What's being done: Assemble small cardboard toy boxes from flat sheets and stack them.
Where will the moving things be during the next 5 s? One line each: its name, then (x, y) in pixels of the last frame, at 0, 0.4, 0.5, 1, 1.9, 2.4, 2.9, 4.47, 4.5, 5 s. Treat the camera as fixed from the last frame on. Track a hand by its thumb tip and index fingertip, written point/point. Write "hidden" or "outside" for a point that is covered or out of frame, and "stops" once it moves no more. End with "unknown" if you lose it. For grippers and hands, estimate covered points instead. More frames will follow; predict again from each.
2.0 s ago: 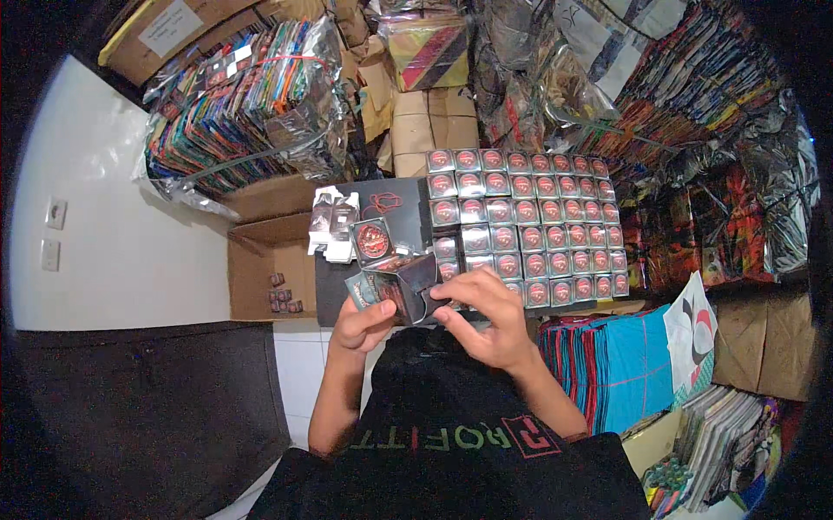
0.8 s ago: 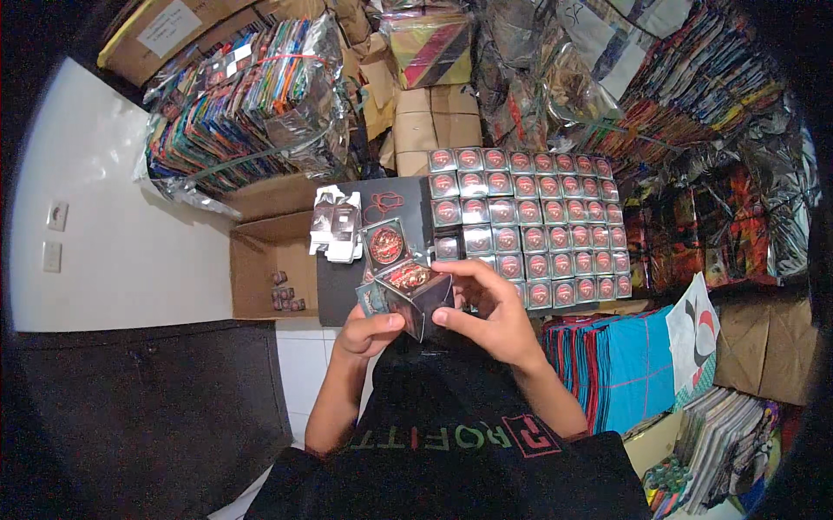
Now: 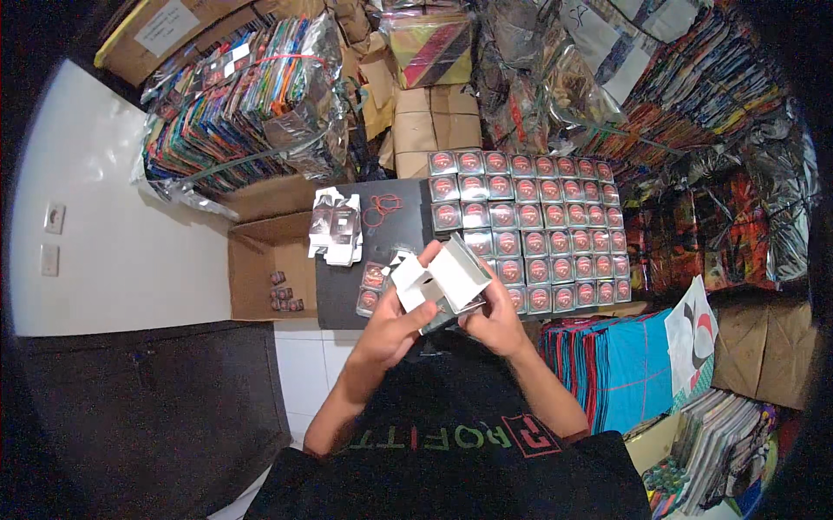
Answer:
small printed cardboard toy box: (439, 287) (435, 284) (439, 284) (437, 284) (423, 294) (435, 297) (429, 308) (436, 315) (436, 315) (433, 297)
left hand: (431, 301)/(426, 251) (409, 285)/(403, 251) (405, 287)/(406, 256) (407, 285)/(405, 262) (419, 301)/(420, 283) (439, 326)/(415, 257) (439, 327)/(442, 278) (435, 335)/(452, 292) (435, 336)/(452, 292) (453, 332)/(439, 269)
right hand: (460, 319)/(458, 259) (444, 308)/(452, 253) (442, 308)/(452, 253) (439, 313)/(452, 255) (436, 336)/(434, 284) (437, 336)/(453, 286) (454, 306)/(456, 281) (457, 321)/(464, 298) (457, 321)/(464, 298) (457, 299)/(455, 273)

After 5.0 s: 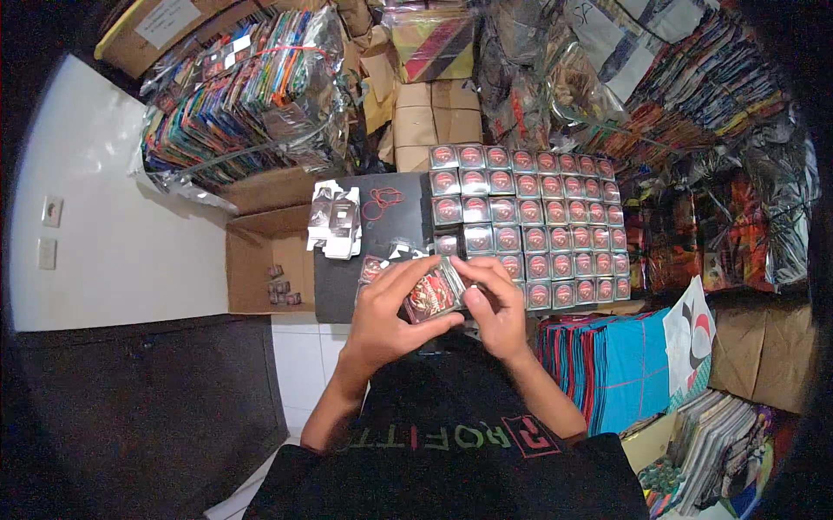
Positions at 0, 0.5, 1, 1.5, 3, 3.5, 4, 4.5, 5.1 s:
small printed cardboard toy box: (433, 291) (430, 288) (442, 304) (444, 318) (438, 332) (441, 337) (442, 338) (438, 297) (438, 263)
left hand: (454, 327)/(440, 263) (450, 318)/(429, 251) (442, 347)/(430, 263) (446, 371)/(435, 280) (439, 374)/(426, 287) (445, 372)/(424, 296) (445, 370)/(428, 301) (428, 321)/(415, 261) (432, 286)/(423, 247)
right hand: (458, 294)/(456, 267) (460, 292)/(456, 262) (471, 319)/(461, 264) (450, 369)/(461, 275) (460, 369)/(458, 300) (445, 382)/(449, 299) (446, 374)/(451, 305) (444, 343)/(455, 274) (457, 285)/(461, 263)

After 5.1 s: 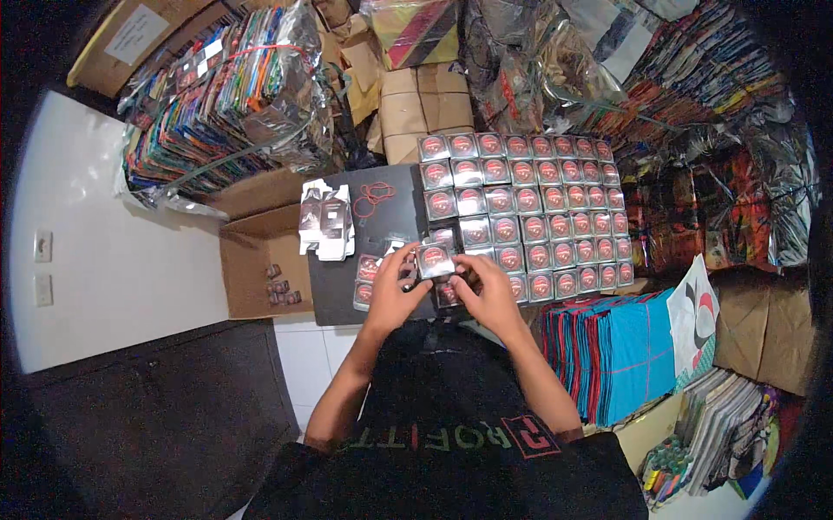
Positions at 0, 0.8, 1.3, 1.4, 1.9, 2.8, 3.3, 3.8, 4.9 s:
small printed cardboard toy box: (435, 261) (444, 235) stops
printed cardboard toy box sheet: (371, 273) (371, 273) (371, 273) (371, 273) (380, 273) (387, 274) (390, 269) (380, 265) (402, 265)
left hand: (430, 284)/(418, 244) (440, 258)/(423, 226) (442, 258)/(426, 228) (436, 260)/(420, 228) (372, 289)/(357, 271) (367, 285)/(362, 278) (384, 274)/(381, 272) (384, 278)/(350, 240) (385, 258)/(408, 230)
right hand: (456, 282)/(458, 259) (461, 261)/(461, 240) (463, 261)/(463, 241) (464, 260)/(464, 241) (409, 285)/(408, 276) (404, 289)/(411, 281) (404, 285)/(406, 279) (403, 279)/(406, 267) (419, 334)/(427, 278)

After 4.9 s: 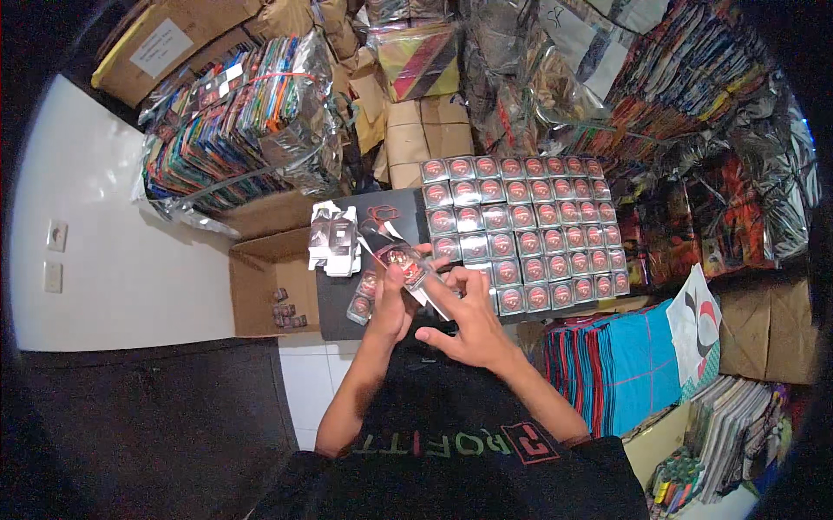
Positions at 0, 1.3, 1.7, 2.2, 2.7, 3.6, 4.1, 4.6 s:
printed cardboard toy box sheet: (405, 265) (451, 295) (454, 294) (457, 315) (458, 319) (440, 303) (444, 313) (455, 311)
left hand: (389, 263)/(411, 241) (451, 298)/(447, 288) (474, 331)/(448, 259) (476, 364)/(473, 272) (473, 371)/(463, 271) (453, 331)/(424, 272) (450, 330)/(439, 283) (449, 339)/(449, 287)
right hand: (421, 334)/(428, 282) (477, 289)/(474, 282) (487, 287)/(464, 270) (482, 290)/(472, 283) (475, 313)/(479, 312) (478, 292)/(472, 271) (467, 307)/(464, 309) (478, 300)/(472, 265)

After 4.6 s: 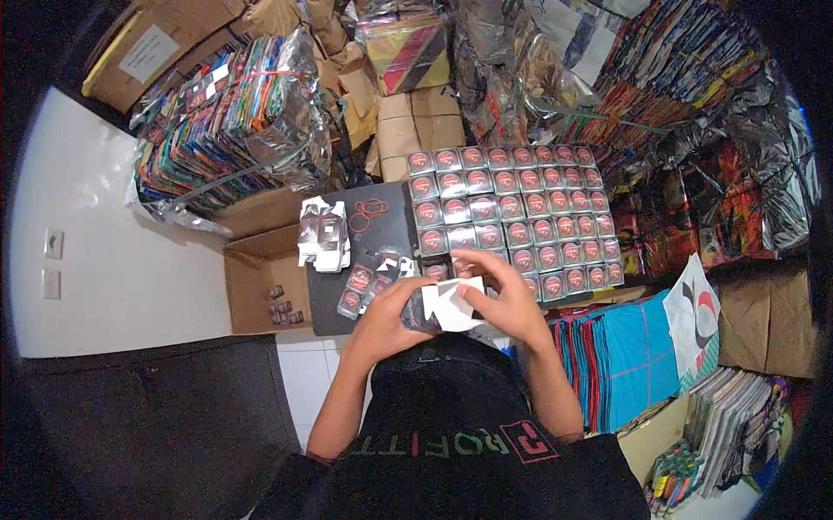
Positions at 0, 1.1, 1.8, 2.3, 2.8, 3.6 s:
printed cardboard toy box sheet: (439, 304) (442, 300) (441, 301) (437, 303) (442, 309) (409, 275)
left hand: (435, 332)/(433, 280) (442, 333)/(438, 269) (437, 328)/(419, 268) (441, 328)/(424, 279) (444, 334)/(438, 273) (409, 285)/(403, 267)
right hand: (462, 293)/(455, 258) (461, 293)/(461, 283) (471, 281)/(480, 248) (464, 284)/(468, 278) (460, 295)/(461, 286) (452, 318)/(448, 277)

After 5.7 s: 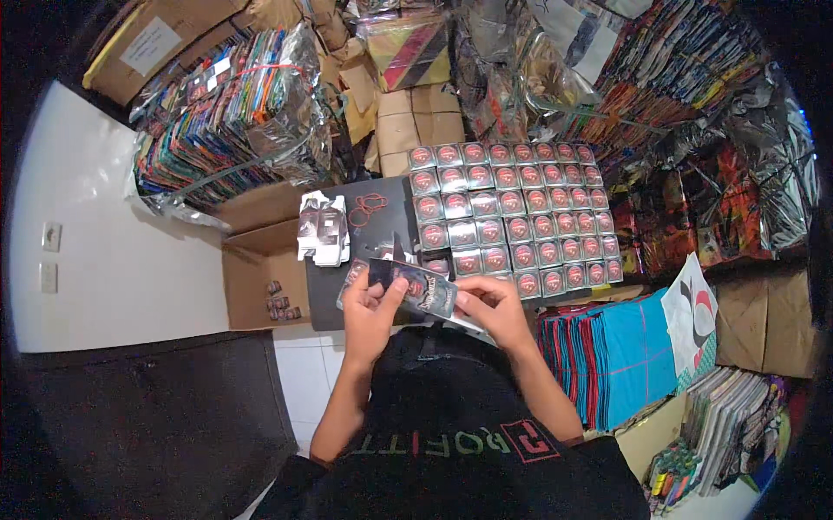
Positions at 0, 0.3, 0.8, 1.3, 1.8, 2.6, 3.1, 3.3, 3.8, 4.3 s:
printed cardboard toy box sheet: (416, 287) (419, 293) (418, 291) (413, 275) (403, 272) (416, 272) (416, 271) (408, 274) (439, 310) (437, 276)
left hand: (404, 283)/(401, 266) (412, 288)/(406, 270) (421, 298)/(407, 274) (395, 286)/(399, 263) (389, 298)/(406, 270) (405, 318)/(413, 269) (391, 290)/(400, 262) (401, 283)/(408, 270) (428, 332)/(433, 319) (419, 302)/(393, 255)
right hand: (457, 295)/(454, 286) (449, 311)/(441, 303) (454, 304)/(448, 297) (461, 295)/(460, 270) (432, 315)/(435, 276) (444, 295)/(459, 279) (448, 299)/(460, 266) (469, 285)/(475, 250) (448, 292)/(443, 272) (470, 279)/(462, 252)

